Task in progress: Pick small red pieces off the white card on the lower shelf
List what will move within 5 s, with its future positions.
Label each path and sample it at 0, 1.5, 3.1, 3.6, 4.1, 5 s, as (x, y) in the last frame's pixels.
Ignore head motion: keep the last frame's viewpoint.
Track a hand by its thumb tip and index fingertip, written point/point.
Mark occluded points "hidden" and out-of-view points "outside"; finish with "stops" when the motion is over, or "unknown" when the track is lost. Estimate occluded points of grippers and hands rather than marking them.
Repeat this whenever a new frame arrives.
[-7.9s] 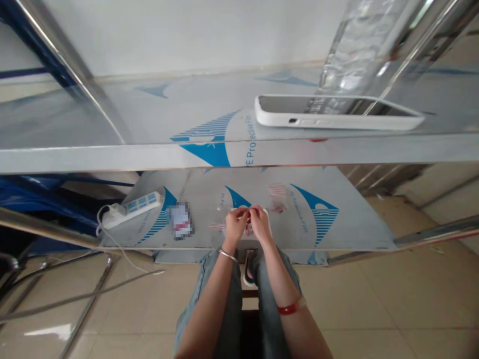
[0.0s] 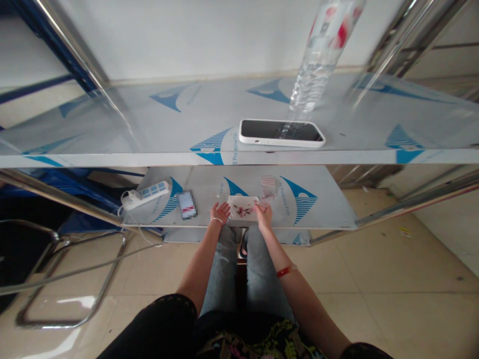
left hand: (219, 203)/(226, 201) (229, 203)/(232, 203) (241, 208)/(237, 213) (242, 209)/(238, 214) (241, 208)/(236, 214) (234, 208)/(235, 210)

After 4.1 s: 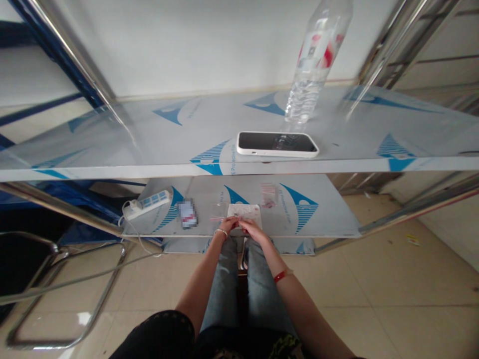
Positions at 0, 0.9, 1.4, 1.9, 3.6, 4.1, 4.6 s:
small clear plastic bag: (238, 221) (236, 215) (226, 212) (221, 208) hidden (220, 207) (220, 207)
left hand: (241, 217)/(237, 223) (235, 217)/(236, 219) (222, 215)/(220, 208) (221, 213)/(220, 209) unknown
right hand: (238, 221)/(237, 225) (244, 218)/(241, 216) (235, 214)/(233, 206) (232, 216)/(227, 213) (226, 233)/(221, 229) (240, 213)/(238, 206) (257, 189)/(262, 185)

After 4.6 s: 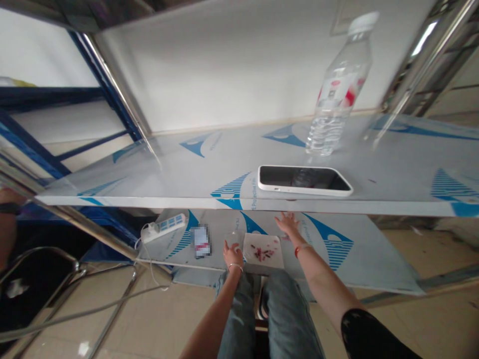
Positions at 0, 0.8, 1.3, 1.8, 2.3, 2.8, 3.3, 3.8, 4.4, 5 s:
small clear plastic bag: hidden (290, 237) (296, 243) (271, 253) (268, 262) (267, 267) (266, 271) (265, 270) (266, 271) (260, 273)
left hand: (237, 251)/(239, 245) (240, 250)/(242, 248) (242, 254)/(246, 251) (269, 255)/(269, 259) (264, 265)/(267, 260) (265, 268)/(268, 264) (265, 270)/(264, 263) (262, 274)/(263, 263) (262, 274)/(263, 269) (252, 268)/(255, 267)
right hand: (276, 218)/(282, 213) (285, 245)/(288, 236) (301, 241)/(297, 238) (276, 248)/(275, 253) (273, 260)/(275, 262) (270, 267)/(264, 264) (267, 274)/(260, 274) (267, 273)/(262, 280) (268, 276)/(266, 284) (262, 278)/(261, 284)

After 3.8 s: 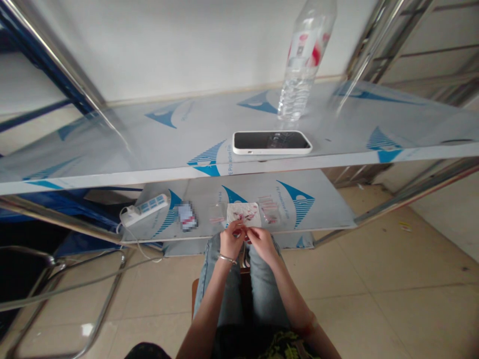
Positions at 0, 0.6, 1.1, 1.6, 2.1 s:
right hand: (247, 230)/(243, 236) (248, 232)/(247, 239) (243, 235)/(243, 239) (246, 235)/(245, 238) (254, 222)/(244, 223)

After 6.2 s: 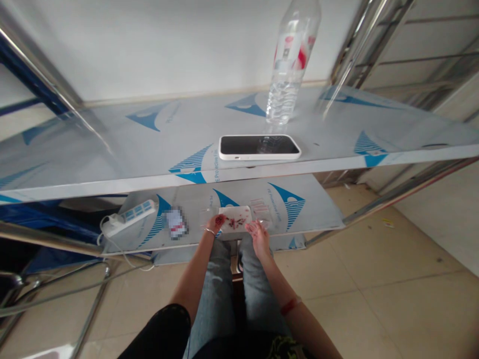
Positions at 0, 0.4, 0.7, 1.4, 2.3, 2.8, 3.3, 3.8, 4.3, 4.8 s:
small clear plastic bag: (256, 221) (256, 223) (257, 222) (257, 222) (256, 222) (256, 222) (251, 224) (238, 227) (237, 225) (237, 222)
bunch of small red pieces: (222, 218) (221, 220) (222, 220) (221, 218) (221, 216) (221, 216) (228, 221) (232, 228) hidden hidden
left hand: (221, 216)/(222, 214) (221, 218)/(222, 215) (221, 218)/(222, 213) (220, 216)/(221, 213) (218, 214)/(220, 211) (218, 214)/(220, 211) (226, 218)/(230, 218) (236, 230)/(238, 227) (229, 222)/(233, 222) (227, 221)/(226, 220)
right hand: (256, 222)/(253, 222) (256, 222)/(253, 223) (256, 222)/(254, 223) (256, 222)/(253, 223) (255, 223)/(253, 223) (256, 223)/(254, 223) (248, 221)/(248, 222) (231, 234)/(234, 233) (240, 225)/(240, 223) (246, 220)/(247, 223)

